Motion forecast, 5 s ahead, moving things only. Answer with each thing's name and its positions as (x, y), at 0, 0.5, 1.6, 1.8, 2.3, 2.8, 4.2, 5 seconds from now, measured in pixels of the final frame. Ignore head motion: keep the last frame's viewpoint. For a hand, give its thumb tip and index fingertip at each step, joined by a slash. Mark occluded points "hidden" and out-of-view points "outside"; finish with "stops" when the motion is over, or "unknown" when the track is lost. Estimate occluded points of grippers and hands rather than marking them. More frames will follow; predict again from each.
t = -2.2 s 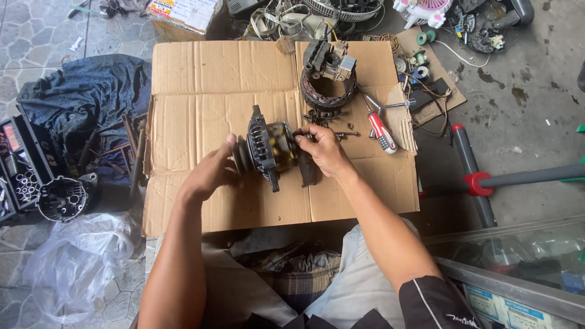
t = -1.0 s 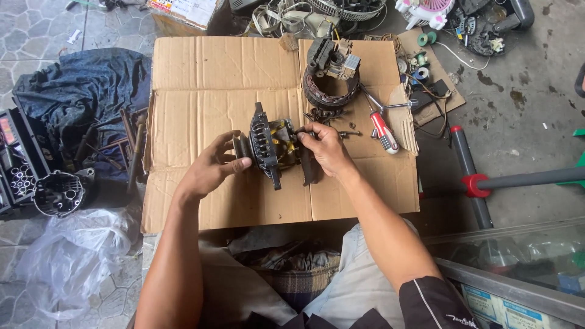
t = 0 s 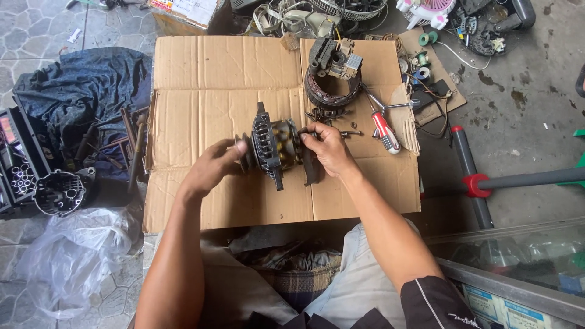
dark sandpaper strip: (311, 161) (310, 162) (309, 160) (310, 162) (309, 162) (310, 161) (364, 129) (364, 129)
thin metal file with dark handle: hidden hidden hidden hidden hidden hidden (318, 154) (332, 151)
left hand: (243, 145)/(239, 141) (249, 142)/(243, 139) (247, 155)/(236, 131) (234, 133)/(236, 147) (224, 125)/(228, 134) (242, 147)/(230, 133) (246, 131)/(240, 132) (243, 141)/(241, 142)
right hand: (299, 138)/(297, 133) (298, 139)/(296, 134) (300, 137)/(298, 132) (299, 139)/(297, 132) (299, 138)/(297, 132) (300, 138)/(298, 132) (351, 148)/(354, 145) (349, 171)/(343, 161)

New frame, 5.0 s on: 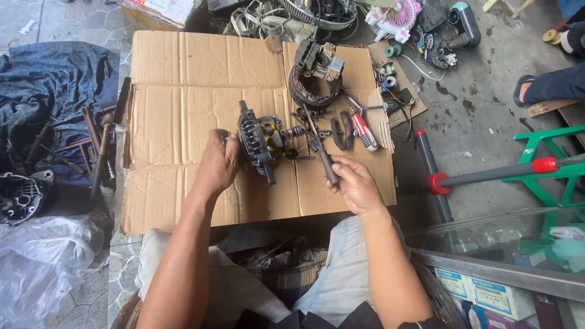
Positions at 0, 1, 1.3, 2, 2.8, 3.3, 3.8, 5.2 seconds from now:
thin metal file with dark handle: (320, 146) (303, 134) (305, 134) (301, 135) (302, 135) (301, 132) (302, 131) (302, 137)
left hand: (237, 134)/(230, 137) (238, 126)/(235, 135) (248, 126)/(244, 136) (243, 125)/(240, 137) (243, 126)/(240, 134) (240, 128)/(237, 130) (245, 127)/(242, 136) (239, 124)/(240, 136)
right hand: (335, 166)/(328, 158) (311, 159)/(308, 139) (311, 156)/(307, 138) (310, 160)/(305, 138) (308, 160)/(303, 137) (308, 154)/(302, 134) (308, 153)/(302, 134) (308, 160)/(302, 139)

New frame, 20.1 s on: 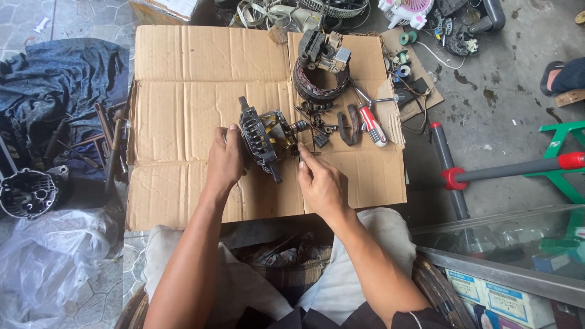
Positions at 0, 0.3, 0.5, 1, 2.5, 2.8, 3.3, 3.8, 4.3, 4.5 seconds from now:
left hand: (234, 125)/(238, 137) (236, 125)/(240, 137) (236, 125)/(240, 137) (236, 127)/(240, 138) (237, 128)/(239, 138) (236, 128)/(239, 139) (237, 127)/(239, 136) (237, 127)/(240, 136) (238, 126)/(240, 137) (241, 129)/(229, 127)

